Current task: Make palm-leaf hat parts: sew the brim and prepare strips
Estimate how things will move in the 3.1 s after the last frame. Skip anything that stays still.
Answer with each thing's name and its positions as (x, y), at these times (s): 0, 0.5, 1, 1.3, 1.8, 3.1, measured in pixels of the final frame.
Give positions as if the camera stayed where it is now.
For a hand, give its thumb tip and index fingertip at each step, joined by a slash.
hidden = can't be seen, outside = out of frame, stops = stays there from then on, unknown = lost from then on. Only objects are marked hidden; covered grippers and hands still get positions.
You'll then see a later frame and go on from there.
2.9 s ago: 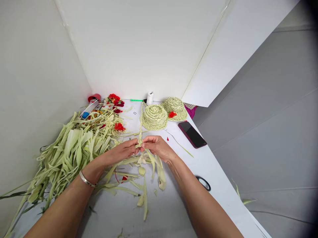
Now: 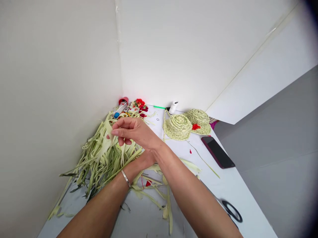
single pale palm-leaf strip: (107, 138) (186, 165) (187, 162) (187, 162) (196, 168) (174, 174)
right hand: (112, 132)/(114, 133) (170, 147)/(170, 154) (171, 161)/(165, 159) (170, 163)/(163, 160) (167, 158)/(164, 156) (171, 155)/(173, 159)

